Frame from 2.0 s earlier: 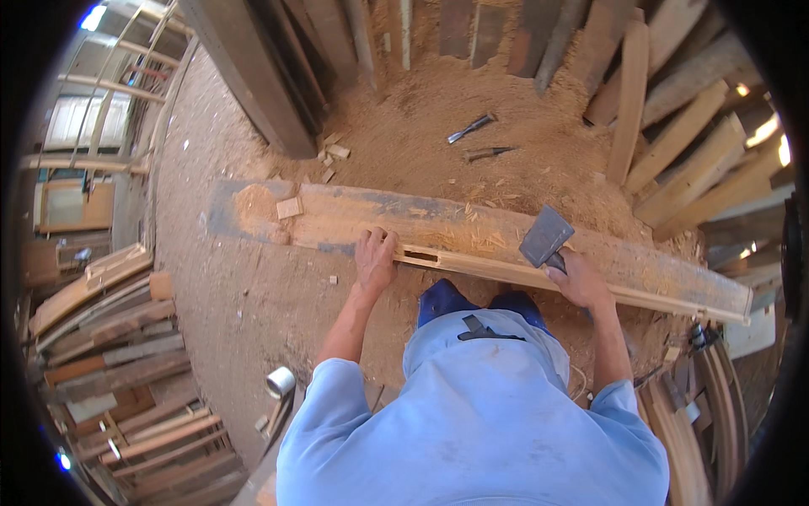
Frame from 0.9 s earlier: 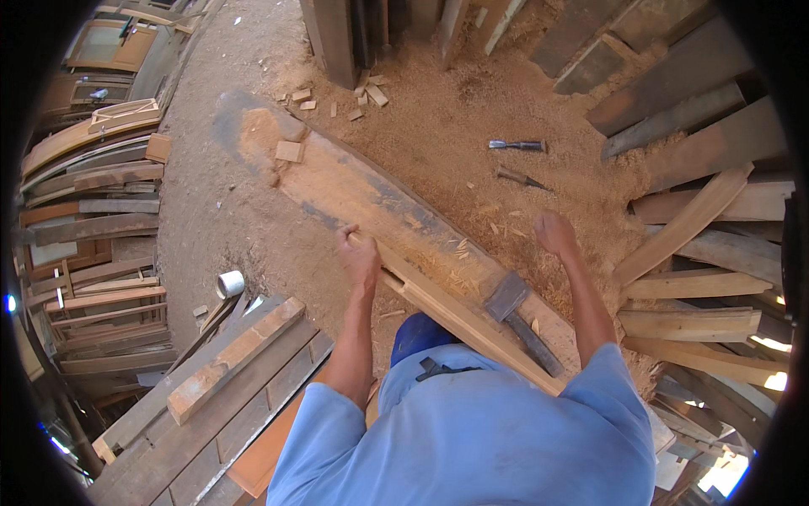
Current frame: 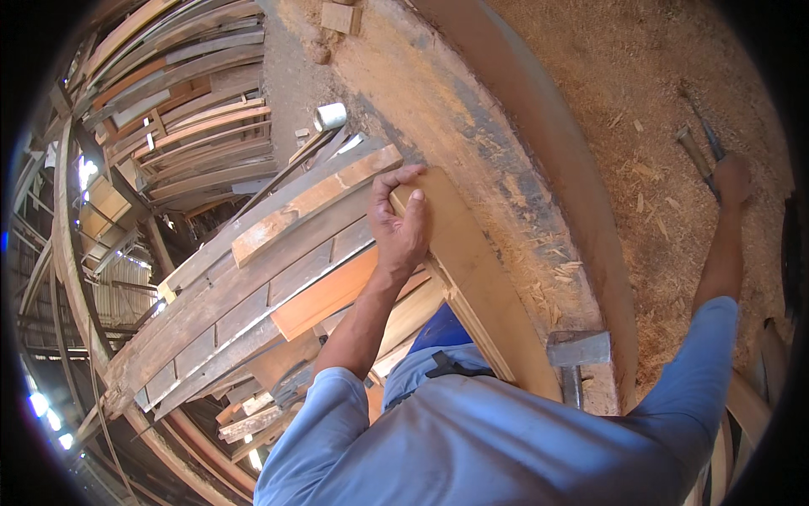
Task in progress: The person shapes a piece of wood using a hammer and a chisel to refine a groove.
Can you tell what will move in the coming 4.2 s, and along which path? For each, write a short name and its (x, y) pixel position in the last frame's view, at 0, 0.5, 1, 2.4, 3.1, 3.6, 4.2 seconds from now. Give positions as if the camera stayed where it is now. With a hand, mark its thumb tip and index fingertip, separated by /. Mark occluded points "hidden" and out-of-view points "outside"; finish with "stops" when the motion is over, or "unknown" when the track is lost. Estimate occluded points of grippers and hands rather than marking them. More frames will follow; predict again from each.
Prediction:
hatchet-style hammer with dark handle: (575, 354) (575, 354) (575, 354) hidden outside outside (376, 414)
chisel with pale-topped handle: (710, 139) (691, 200) (422, 429) (340, 285) (345, 280) (352, 312) (347, 330)
long grooved wooden board with mortise: (487, 297) (508, 302) (472, 386) stops
left hand: (419, 190)/(413, 176) (401, 170)/(419, 161) (473, 329)/(516, 329) (423, 248)/(415, 255) (427, 248)/(417, 245) (433, 272)/(423, 273) (428, 293)/(413, 280)
right hand: (726, 165)/(731, 154) (692, 217)/(689, 203) (491, 400)/(519, 350) outside (367, 501)/outside outside (394, 443)/(431, 444)

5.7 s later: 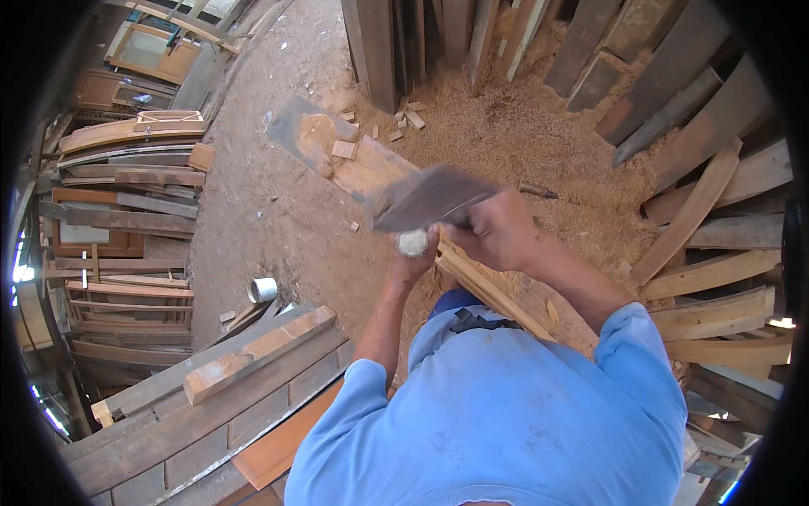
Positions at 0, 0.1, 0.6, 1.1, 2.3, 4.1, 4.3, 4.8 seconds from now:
hatchet-style hammer with dark handle: (436, 202) (428, 223) (472, 148) (444, 169) (442, 168) (439, 182) (452, 152) (448, 179)
chisel with pale-topped handle: (412, 242) (415, 253) (405, 212) (418, 226) (406, 221) (425, 213) (418, 221) (403, 239)
left hand: (435, 230)/(428, 225) (436, 235)/(432, 231) (427, 203)/(427, 208) (440, 218)/(433, 217) (426, 208)/(426, 210) (444, 199)/(437, 186) (438, 212)/(430, 203) (425, 227)/(420, 217)
right hand: (453, 228)/(450, 205) (466, 240)/(462, 222) (473, 211)/(474, 190) (469, 219)/(470, 195) (463, 225)/(457, 197) (471, 206)/(473, 188) (465, 207)/(467, 186) (442, 229)/(439, 201)

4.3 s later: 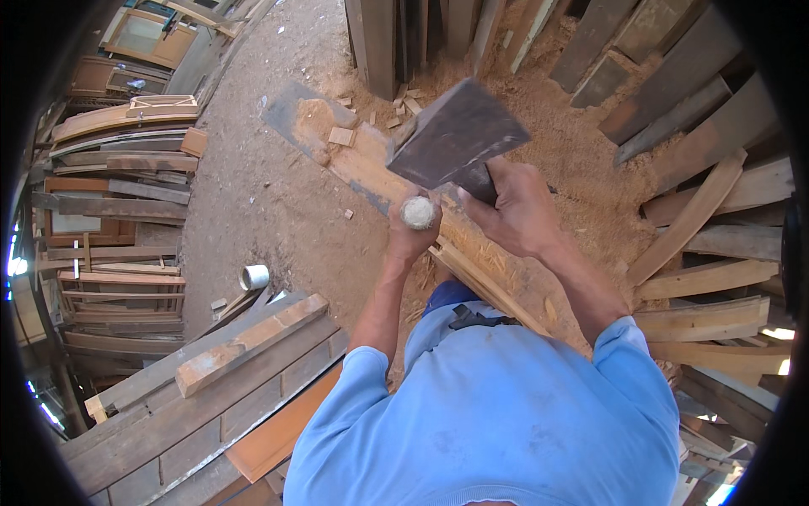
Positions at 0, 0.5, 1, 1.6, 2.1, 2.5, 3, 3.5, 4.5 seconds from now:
hatchet-style hammer with dark handle: (460, 144) (456, 173) (428, 159) (448, 173) (509, 105) (455, 160) (449, 173) (431, 180) (435, 190)
chisel with pale-topped handle: (418, 214) (402, 231) (387, 208) (427, 212) (404, 195) (435, 205) (413, 242) (407, 234) (401, 228)
left hand: (439, 204)/(431, 195) (424, 220)/(419, 209) (412, 196)/(411, 196) (446, 200)/(439, 188) (430, 188)/(421, 193) (451, 199)/(443, 189) (437, 229)/(431, 218) (434, 220)/(427, 210) (424, 209)/(422, 206)
right hand: (472, 204)/(474, 181) (448, 227)/(446, 196) (460, 218)/(457, 191) (485, 210)/(486, 187) (497, 185)/(496, 156) (486, 208)/(486, 182) (470, 233)/(472, 214) (463, 237)/(461, 212) (465, 228)/(467, 208)

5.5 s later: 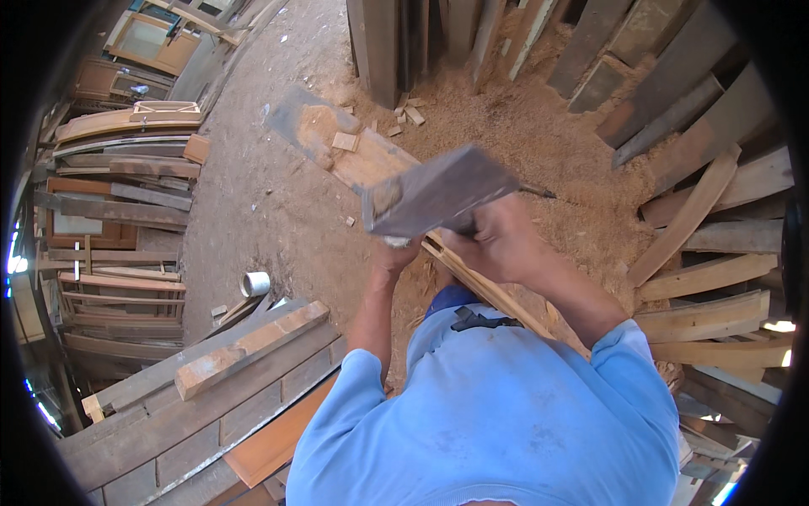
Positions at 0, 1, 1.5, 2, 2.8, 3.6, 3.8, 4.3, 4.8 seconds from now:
hatchet-style hammer with dark handle: (440, 195) (419, 215) (510, 153) (485, 170) (429, 204) (425, 168) (456, 199) (433, 165) (431, 196)
chisel with pale-topped handle: (398, 240) (415, 252) (360, 211) (398, 223) (416, 239) (404, 240) (405, 247) (395, 217) (433, 239)
left hand: (420, 225)/(415, 209) (439, 232)/(431, 216) (388, 186)/(378, 192) (421, 208)/(413, 198) (436, 221)/(434, 207) (428, 230)/(423, 219) (430, 230)/(425, 217) (415, 206)/(410, 203) (455, 224)/(447, 215)
right hand: (453, 236)/(452, 211) (461, 239)/(453, 218) (498, 219)/(499, 199) (479, 225)/(483, 206) (468, 231)/(464, 211) (453, 220)/(451, 197) (436, 227)/(430, 202) (457, 227)/(453, 201) (471, 229)/(474, 208)

